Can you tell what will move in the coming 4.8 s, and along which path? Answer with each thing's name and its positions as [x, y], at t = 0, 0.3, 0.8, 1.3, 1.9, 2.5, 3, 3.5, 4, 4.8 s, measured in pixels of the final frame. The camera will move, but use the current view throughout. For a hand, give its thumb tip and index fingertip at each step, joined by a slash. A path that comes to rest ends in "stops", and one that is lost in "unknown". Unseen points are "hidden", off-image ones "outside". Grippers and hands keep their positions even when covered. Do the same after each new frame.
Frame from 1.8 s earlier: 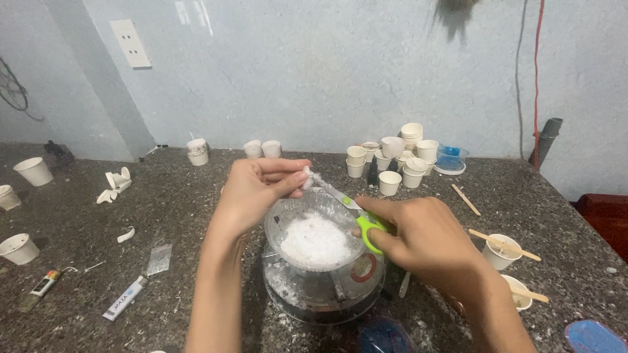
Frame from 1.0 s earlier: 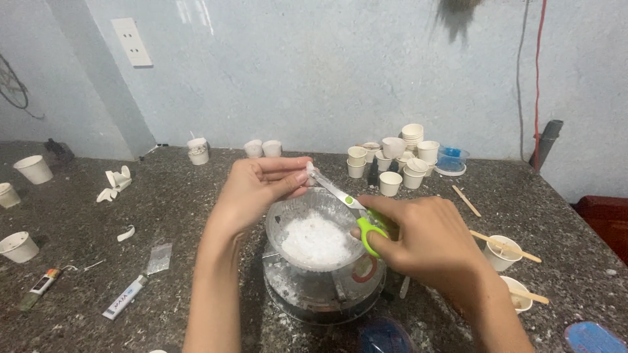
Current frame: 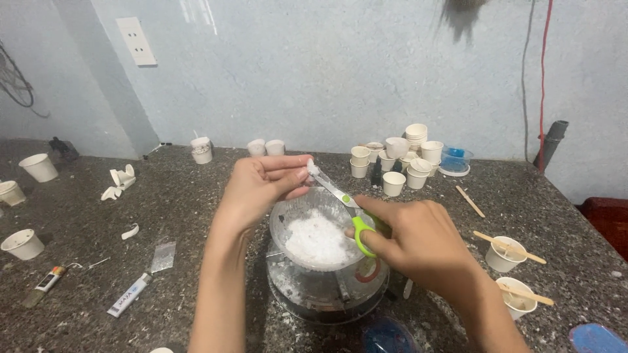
green-handled scissors: [351, 202] [351, 203] [351, 204] [355, 204] [351, 202] [352, 203] [356, 204] [357, 210] stops
small white wax piece: [312, 169] [312, 168] [312, 170] [310, 168] [314, 167] [312, 167] [317, 168] [315, 170] [312, 174] [314, 183]
left hand: [307, 177]/[311, 160] [309, 176]/[311, 160] [309, 175]/[314, 159] [308, 176]/[310, 156] [312, 175]/[315, 156] [309, 173]/[313, 154] [315, 174]/[318, 154] [313, 176]/[317, 156] [310, 178]/[314, 160] [313, 189]/[316, 171]
right hand: [362, 228]/[349, 199] [359, 229]/[352, 197] [351, 230]/[351, 203] [364, 233]/[362, 213] [364, 229]/[357, 200] [353, 231]/[355, 200] [365, 231]/[357, 206] [355, 241]/[359, 209] [357, 236]/[363, 210] [362, 242]/[357, 215]

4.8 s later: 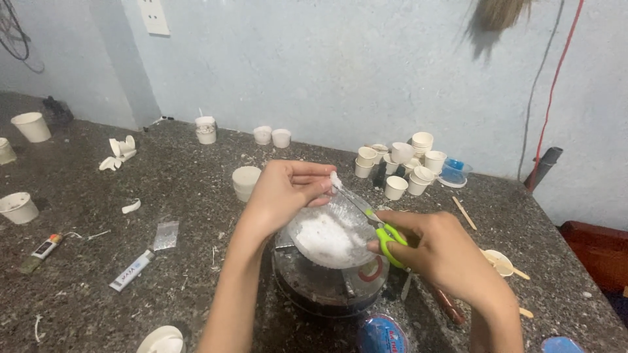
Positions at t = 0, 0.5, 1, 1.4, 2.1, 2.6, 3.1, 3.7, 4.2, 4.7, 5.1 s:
green-handled scissors: [373, 217] [373, 213] [371, 208] [364, 210] [364, 207] [361, 206] [362, 205] [365, 206] [361, 206] stops
small white wax piece: [335, 181] [332, 175] [332, 175] [330, 171] [331, 169] [332, 167] [330, 166] [331, 166] [330, 166] stops
left hand: [334, 188]/[337, 170] [329, 180]/[332, 162] [329, 180]/[333, 164] [324, 179]/[329, 161] [330, 176]/[332, 159] [329, 172]/[332, 155] [326, 173]/[328, 155] stops
right hand: [376, 245]/[371, 217] [374, 238]/[366, 215] [371, 237]/[370, 212] [366, 241]/[363, 212] [364, 235]/[369, 204] [359, 235]/[360, 209] [363, 232]/[363, 204] [364, 234]/[369, 204] [360, 235]/[358, 206] stops

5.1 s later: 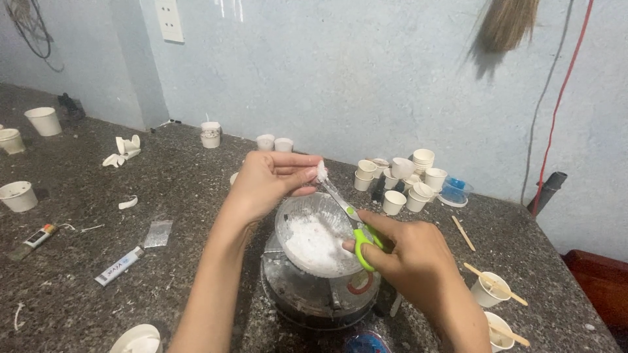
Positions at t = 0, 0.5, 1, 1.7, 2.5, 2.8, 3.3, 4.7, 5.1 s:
right hand: [353, 245]/[357, 214] [359, 242]/[360, 214] [353, 245]/[364, 215] [362, 242]/[357, 216] [354, 245]/[362, 215] [368, 247]/[364, 214] [356, 246]/[365, 220] [369, 241]/[364, 207] [369, 241]/[365, 210]

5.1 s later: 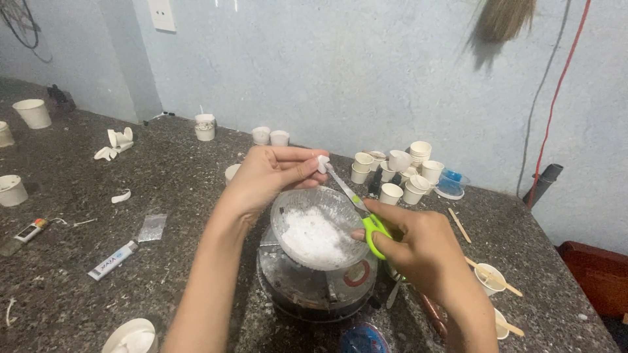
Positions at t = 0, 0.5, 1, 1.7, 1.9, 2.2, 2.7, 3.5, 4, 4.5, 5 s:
green-handled scissors: [359, 204] [360, 205] [358, 203] [360, 204] [361, 205] [362, 205] [359, 201] [359, 204] [360, 204] [376, 202] [358, 204]
small white wax piece: [323, 164] [322, 164] [327, 166] [324, 166] [325, 166] [333, 170] [331, 166] [328, 170] [324, 171] [315, 170] [328, 175]
left hand: [319, 169]/[326, 154] [318, 170]/[323, 155] [323, 172]/[331, 157] [319, 171]/[325, 156] [321, 171]/[326, 157] [327, 179]/[335, 161] [326, 176]/[333, 158] [326, 177]/[331, 163] [321, 176]/[329, 160] [311, 173]/[317, 159] [324, 178]/[332, 161]
right hand: [367, 236]/[364, 204] [356, 235]/[364, 205] [358, 235]/[362, 201] [358, 238]/[365, 203] [356, 240]/[366, 205] [353, 239]/[364, 208] [366, 233]/[366, 200] [365, 234]/[365, 202] [362, 234]/[363, 206] [366, 230]/[378, 201] [354, 236]/[362, 203]

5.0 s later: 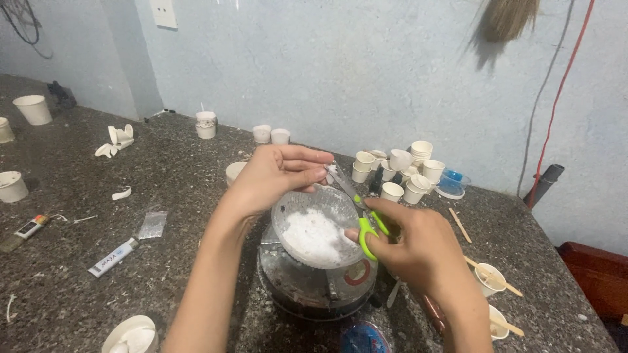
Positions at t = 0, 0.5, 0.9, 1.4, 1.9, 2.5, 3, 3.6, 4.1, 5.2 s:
left hand: [326, 176]/[334, 160] [329, 175]/[336, 153] [334, 178]/[339, 158] [331, 177]/[336, 163] [332, 179]/[337, 165] [331, 181]/[336, 168] [331, 179]/[335, 166] [334, 181]/[337, 171] [331, 183]/[332, 170] [329, 182]/[328, 175]
right hand: [355, 235]/[363, 201] [368, 232]/[365, 204] [374, 234]/[368, 202] [371, 233]/[370, 201] stops

